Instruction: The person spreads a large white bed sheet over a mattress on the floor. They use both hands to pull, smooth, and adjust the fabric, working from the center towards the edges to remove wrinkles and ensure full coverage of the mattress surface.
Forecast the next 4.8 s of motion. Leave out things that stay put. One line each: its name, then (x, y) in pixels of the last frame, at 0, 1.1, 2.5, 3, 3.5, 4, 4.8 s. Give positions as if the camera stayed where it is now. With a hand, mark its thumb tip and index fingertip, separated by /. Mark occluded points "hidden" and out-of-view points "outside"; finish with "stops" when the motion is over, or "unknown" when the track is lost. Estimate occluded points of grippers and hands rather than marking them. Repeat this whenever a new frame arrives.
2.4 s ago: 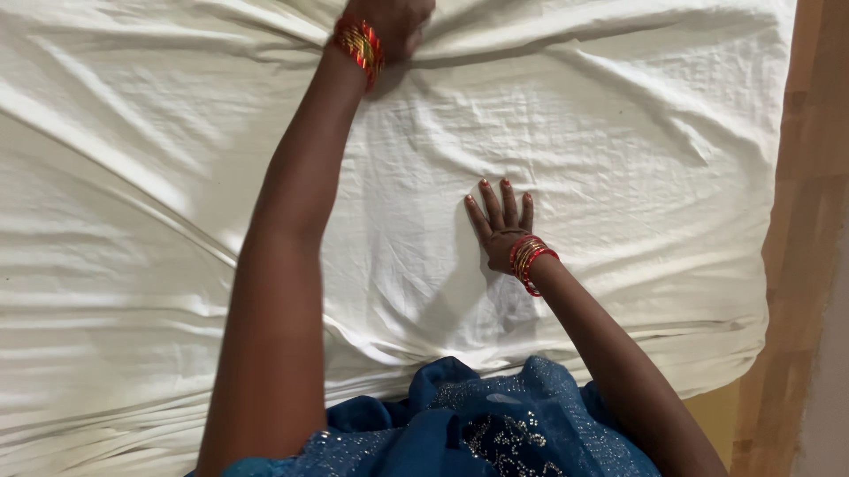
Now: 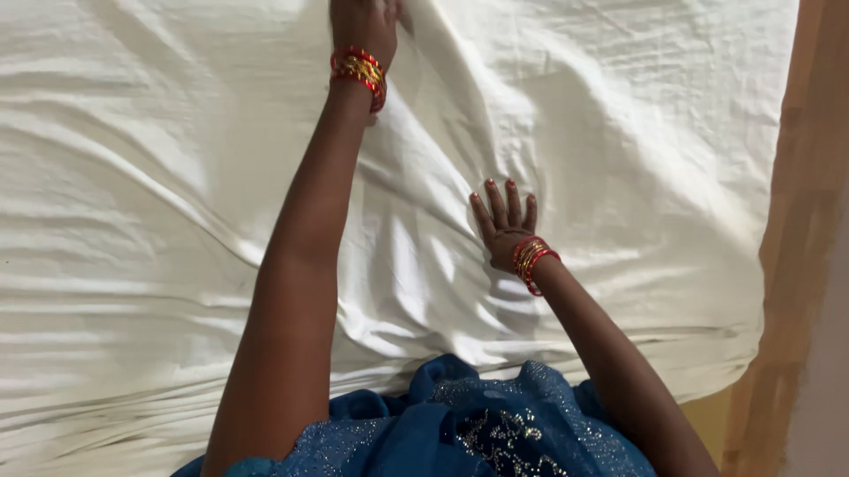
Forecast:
large white bed sheet: (405, 199) (394, 204) (482, 161) (459, 160) (427, 137) (415, 144) (379, 180)
left hand: outside/(385, 6) (253, 207)/(191, 198) (493, 205)/(486, 167) (493, 203)/(486, 167) (492, 201)/(488, 161) (496, 199)/(491, 161) (488, 205)/(486, 165)
right hand: (501, 245)/(475, 197) (607, 207)/(626, 153) (745, 64)/(769, 22) (782, 62)/(778, 46) (728, 58)/(725, 28) (759, 20)/outside (598, 120)/(601, 64)

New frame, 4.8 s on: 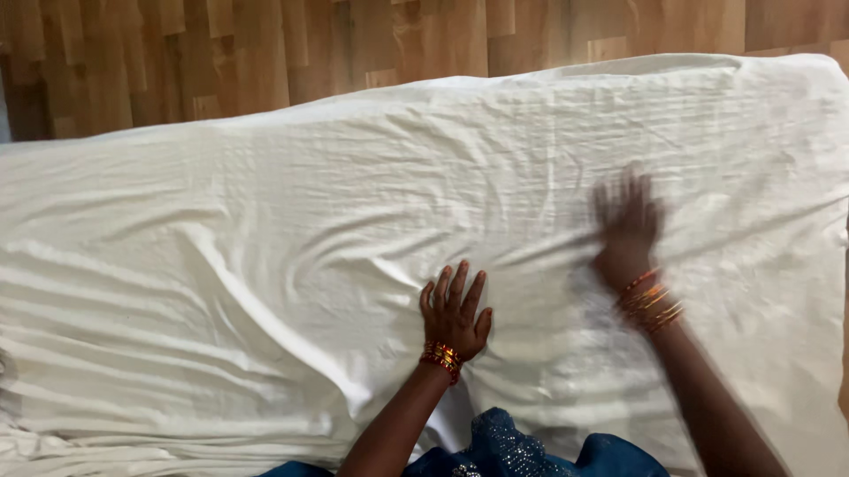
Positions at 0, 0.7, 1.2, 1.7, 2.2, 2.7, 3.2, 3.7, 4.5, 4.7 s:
large white bed sheet: (398, 272) (274, 348) (200, 391) (161, 434) (133, 465) (158, 422) (133, 458) (137, 448) (91, 446) (91, 441)
left hand: (487, 308)/(481, 273) (456, 356)/(453, 320) (269, 412)/(258, 384) outside outside (138, 472)/(141, 451) outside (78, 451)/(58, 443) (27, 466)/(12, 464) (20, 469)/outside
right hand: (617, 226)/(609, 175) (532, 321)/(517, 263) (489, 334)/(480, 276) (231, 365)/(184, 353) (261, 420)/(222, 410) (253, 434)/(221, 408) (249, 445)/(207, 409) (209, 453)/(184, 425) (197, 465)/(181, 432) (185, 475)/(171, 437)

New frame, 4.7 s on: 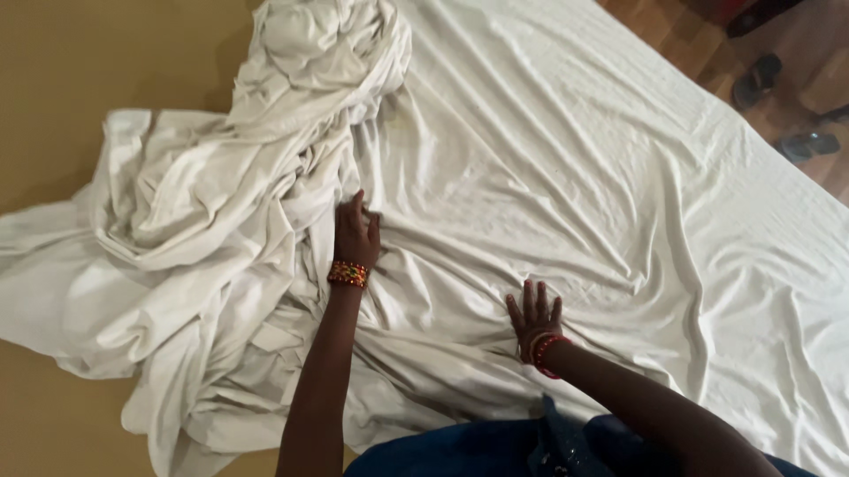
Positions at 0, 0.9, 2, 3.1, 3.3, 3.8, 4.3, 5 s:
large white bed sheet: (444, 245) (516, 246) (546, 224) (512, 249) (510, 255) (490, 227) (460, 192) (445, 184)
left hand: (374, 217)/(361, 191) (475, 255)/(450, 205) (509, 229)/(459, 197) (464, 236)/(458, 215) (459, 240)/(450, 217) (440, 215)/(423, 204) (385, 205)/(390, 171) (428, 123)/(427, 79)
right hand: (527, 340)/(511, 297) (601, 276)/(564, 246) (606, 290)/(586, 253) (551, 318)/(535, 279) (552, 325)/(535, 282) (548, 266)/(529, 218) (458, 265)/(439, 213) (443, 257)/(440, 213)

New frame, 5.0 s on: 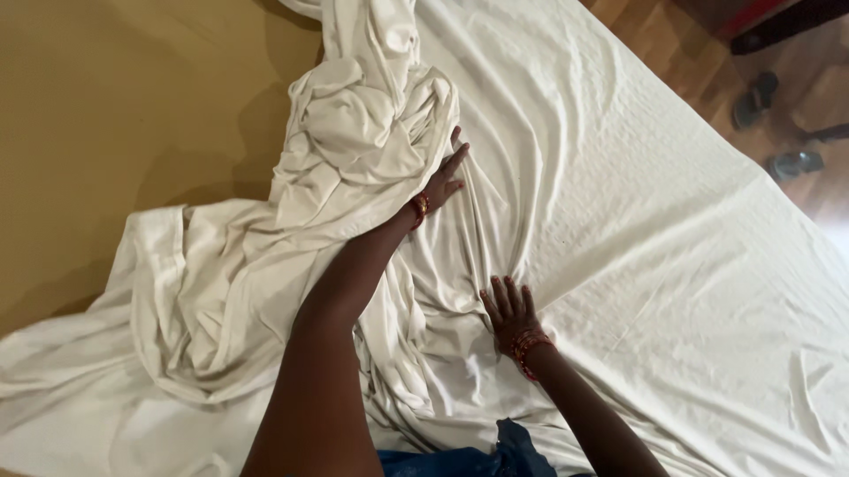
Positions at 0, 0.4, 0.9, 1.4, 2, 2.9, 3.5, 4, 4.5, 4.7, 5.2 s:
large white bed sheet: (484, 252) (473, 270) (411, 279) (402, 293) (393, 295) (379, 257) (375, 243) (357, 216) (341, 161) (348, 135) (352, 91)
left hand: (465, 186)/(467, 144) (432, 181)/(444, 150) (279, 187)/(233, 139) (236, 216)/(134, 182) (246, 237)/(223, 188) (112, 304)/(111, 308) (115, 308)/(108, 313) (181, 182)/(133, 152) (172, 173)/(134, 148) (176, 176)/(141, 152) (183, 185)/(149, 165)
right hand: (486, 330)/(483, 287) (489, 333)/(487, 287) (460, 341)/(462, 285) (432, 355)/(415, 309) (424, 361)/(419, 326) (369, 316)/(357, 286) (350, 281)/(324, 225) (342, 256)/(327, 208) (341, 259)/(325, 211) (339, 263)/(326, 211) (331, 202)/(326, 167)

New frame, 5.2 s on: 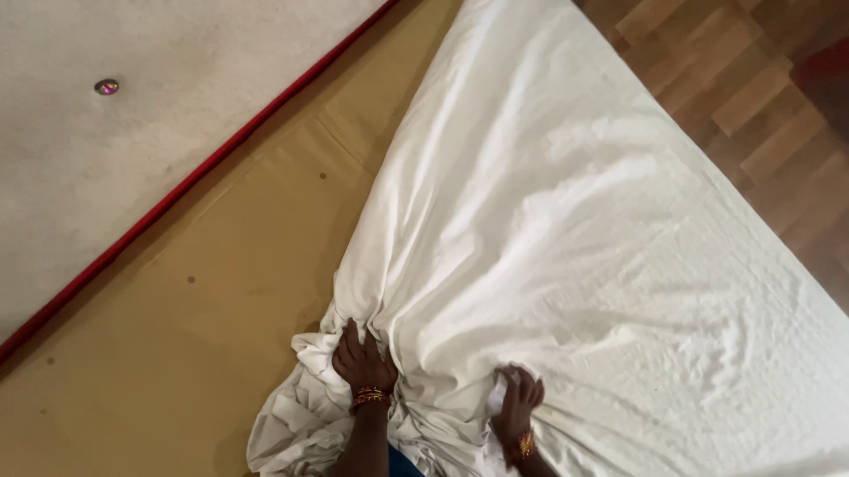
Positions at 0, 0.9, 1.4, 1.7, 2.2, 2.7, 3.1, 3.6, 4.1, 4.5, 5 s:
large white bed sheet: (537, 291) (555, 222) (551, 207) (565, 180) (574, 171) (572, 196) (587, 287) (578, 336) (541, 348) (513, 372) (497, 416)
left hand: (386, 344)/(366, 325) (385, 327)/(364, 312) (407, 167)/(376, 144) (420, 147)/(396, 115) (419, 139)/(397, 114) (416, 148)/(396, 116) (417, 155)/(399, 122) (415, 154)/(395, 125) (417, 158)/(394, 127) (426, 169)/(395, 126) (403, 180)/(400, 134)
right hand: (498, 381)/(503, 355) (515, 213)/(541, 178) (514, 220)/(543, 182) (512, 221)/(544, 185) (512, 221)/(542, 184) (511, 221)/(544, 180) (491, 287)/(533, 258) (458, 350)/(504, 353) (468, 349)/(510, 348) (467, 346)/(503, 343) outside

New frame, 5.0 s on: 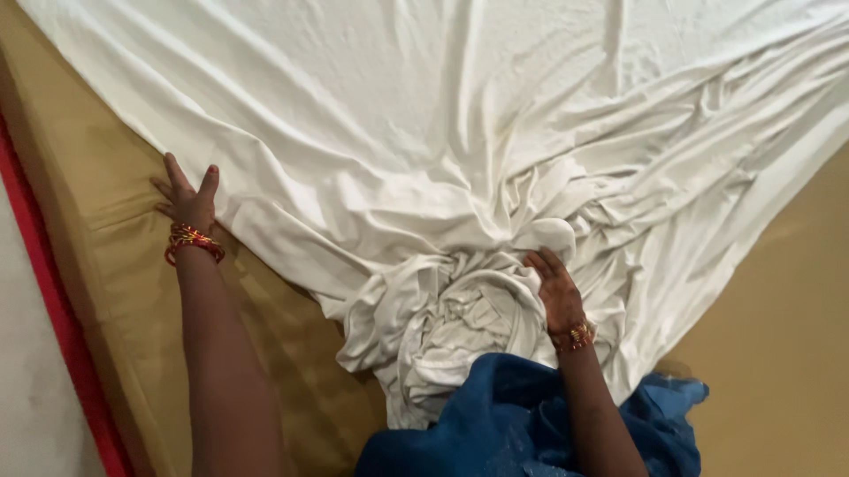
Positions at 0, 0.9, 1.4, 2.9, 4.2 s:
large white bed sheet: (484, 159) (492, 187) (503, 205) (478, 283) (489, 305)
left hand: (217, 170)/(166, 159) (344, 285)/(306, 266) (343, 309)/(336, 298) (310, 391)/(291, 381) (394, 446)/(392, 451)
right hand: (567, 279)/(542, 245) (508, 316)/(505, 296) (528, 327)/(526, 320) (397, 440)/(364, 426) (417, 439)/(376, 421)

